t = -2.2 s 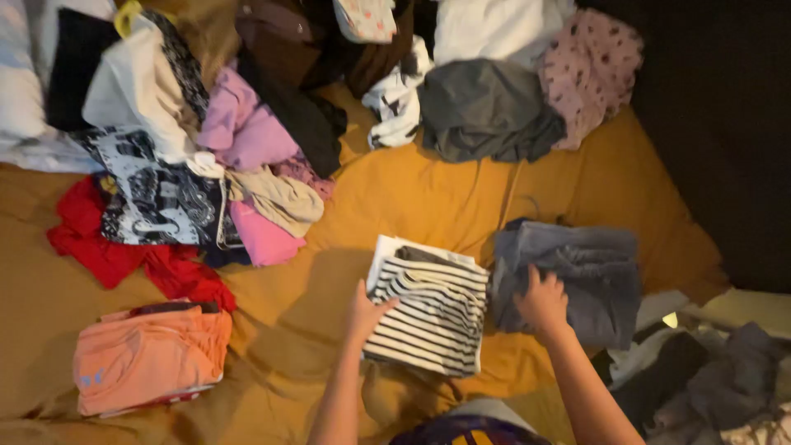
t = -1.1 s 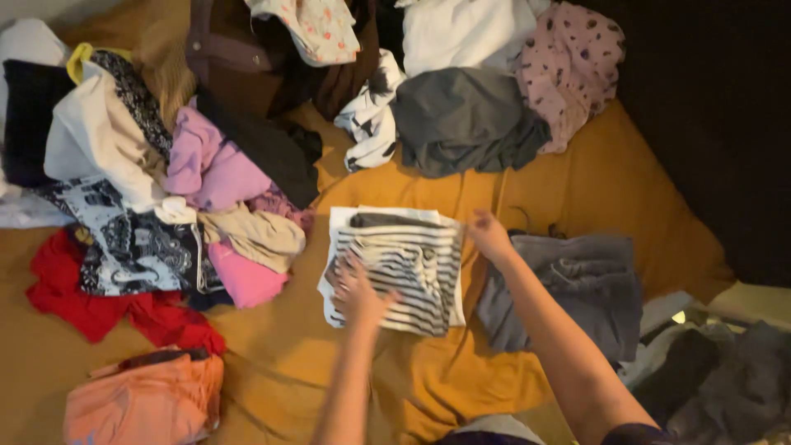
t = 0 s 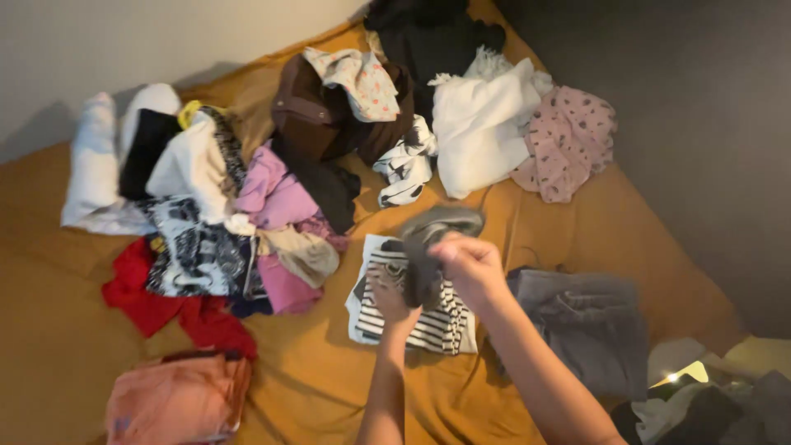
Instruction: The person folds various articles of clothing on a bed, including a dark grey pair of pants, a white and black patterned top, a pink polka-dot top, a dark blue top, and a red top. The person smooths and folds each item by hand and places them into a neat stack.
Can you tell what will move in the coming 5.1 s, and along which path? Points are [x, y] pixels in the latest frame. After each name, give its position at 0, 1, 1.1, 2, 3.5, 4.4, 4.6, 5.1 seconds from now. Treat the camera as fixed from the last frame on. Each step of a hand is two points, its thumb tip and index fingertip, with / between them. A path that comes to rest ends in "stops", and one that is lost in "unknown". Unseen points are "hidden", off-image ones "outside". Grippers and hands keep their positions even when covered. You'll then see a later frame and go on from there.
dark grey T-shirt: [430, 247] outside outside outside outside [292, 396] [291, 400] outside
left hand: [422, 287]/[377, 263] outside outside outside/[251, 439] [147, 422]/[166, 397] [194, 438]/[197, 417] outside/[220, 432] outside
right hand: [449, 254]/[438, 254] [361, 409]/[358, 398] [339, 434]/[349, 396] outside [430, 435]/[432, 422] outside/[497, 442] [457, 441]/[452, 438] outside/[305, 435]

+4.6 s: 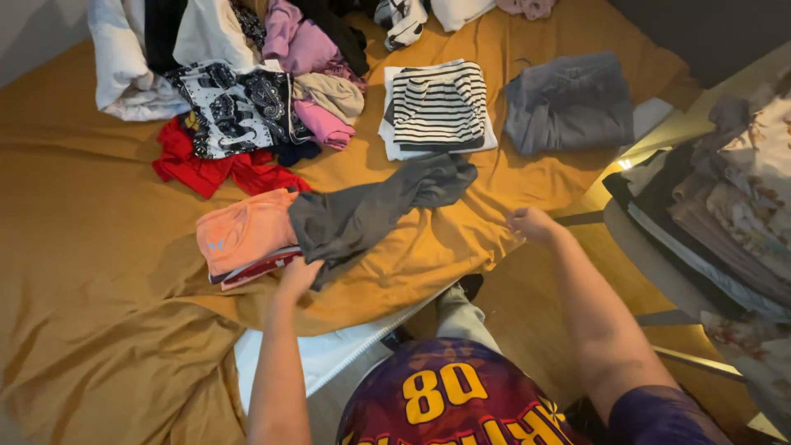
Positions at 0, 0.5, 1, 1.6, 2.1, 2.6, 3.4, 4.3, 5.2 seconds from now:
dark grey T-shirt: [374, 210] [418, 200] [391, 203] [372, 171] [345, 197] [381, 146] [421, 190] [444, 178] [409, 220]
left hand: [323, 260]/[319, 256] [400, 228]/[402, 211] [326, 203]/[317, 188] [255, 161]/[261, 155] [193, 189]/[211, 195] [220, 166]/[222, 146] [293, 240]/[296, 238] [279, 242]/[281, 230] [286, 176]/[282, 174]
right hand: [513, 225]/[507, 228] [398, 232]/[397, 222] [414, 198]/[413, 193] [481, 158]/[479, 145] [503, 165]/[504, 153] [591, 104]/[586, 91] [572, 178]/[561, 171] [634, 103]/[627, 98] [541, 143]/[541, 127]

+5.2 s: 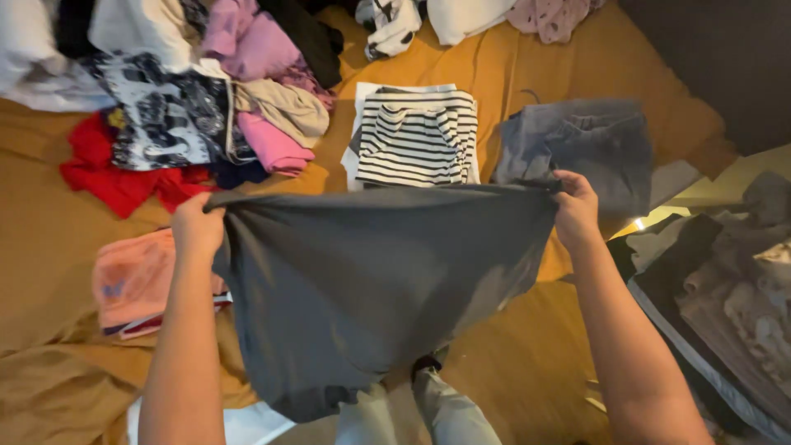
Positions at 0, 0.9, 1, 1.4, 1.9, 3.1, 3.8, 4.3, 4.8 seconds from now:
dark grey T-shirt: [377, 274] [385, 283] [389, 285] [394, 286] [407, 291] [407, 261] [409, 258] [405, 247] [407, 250]
left hand: [226, 203]/[222, 198] [269, 263]/[279, 256] [286, 276]/[294, 272] [324, 287]/[315, 275] [308, 294]/[298, 285] [312, 293]/[318, 278] [293, 224]/[280, 219] [292, 205]/[279, 194] [307, 232]/[289, 207]
right hand: [553, 193]/[557, 174] [541, 233]/[530, 222] [533, 242]/[526, 232] [519, 232]/[521, 231] [535, 224]/[540, 231] [539, 220]/[541, 220] [542, 199]/[553, 198] [536, 189]/[543, 197] [536, 201]/[555, 203]

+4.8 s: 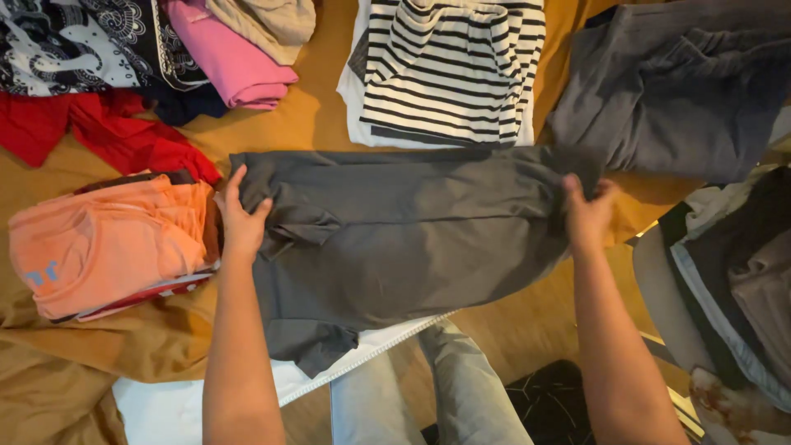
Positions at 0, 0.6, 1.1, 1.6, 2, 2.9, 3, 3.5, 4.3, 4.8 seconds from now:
dark grey T-shirt: [405, 235] [410, 248] [413, 252] [411, 255] [411, 243] [418, 228] [419, 227] [412, 226] [478, 228] [471, 216]
left hand: [270, 202]/[241, 167] [285, 252]/[239, 229] [296, 343]/[274, 350] [241, 297]/[219, 279] [288, 266]/[259, 243] [276, 231]/[246, 225] [284, 238]/[232, 223] [257, 247]/[252, 241] [469, 262]/[456, 231] [393, 249]/[382, 243]
right hand: [583, 174]/[609, 180] [568, 233]/[590, 236] [533, 305]/[536, 303] [594, 274]/[582, 276] [553, 271]/[558, 255] [568, 234]/[592, 229] [582, 232]/[599, 231] [418, 264]/[420, 226] [568, 204]/[538, 205] [542, 213]/[540, 204]

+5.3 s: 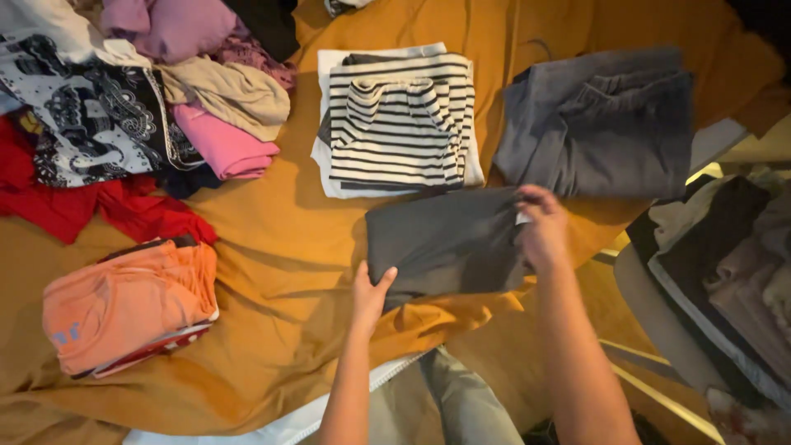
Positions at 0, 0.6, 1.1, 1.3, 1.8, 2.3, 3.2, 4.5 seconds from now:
dark grey T-shirt: [447, 245] [453, 241] [438, 252] [412, 263] [421, 261] [425, 255] [421, 254] [441, 254]
left hand: [393, 268]/[385, 261] [381, 240]/[381, 240] [374, 267]/[356, 247] [347, 285]/[341, 279] [369, 290]/[355, 279] [373, 285]/[350, 277] [353, 251]/[343, 235] [397, 250]/[366, 223]
right hand: [514, 206]/[519, 191] [521, 227]/[530, 225] [502, 232]/[503, 228] [467, 232]/[476, 237] [493, 216]/[494, 211] [494, 195]/[503, 200] [478, 223]/[498, 205] [498, 255]/[516, 234]

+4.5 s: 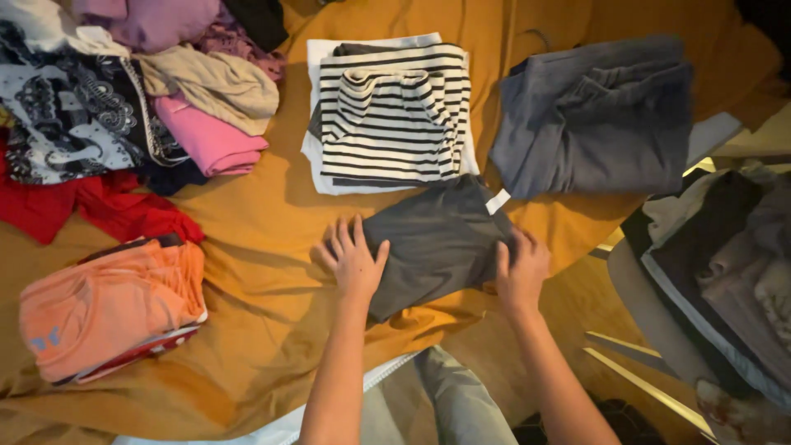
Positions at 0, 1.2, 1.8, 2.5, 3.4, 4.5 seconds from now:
dark grey T-shirt: [433, 247] [337, 206] [364, 261] [351, 294] [146, 301] [164, 291]
left hand: [388, 244]/[356, 217] [290, 277]/[297, 264] [327, 270]/[304, 269] [315, 307]/[307, 305] [168, 310]/[128, 289] [183, 285]/[155, 255]
right hand: [491, 247]/[509, 225] [372, 243]/[369, 230] [390, 256]/[399, 246] [367, 285]/[372, 273] [170, 323]/[155, 282] [206, 288]/[196, 257]

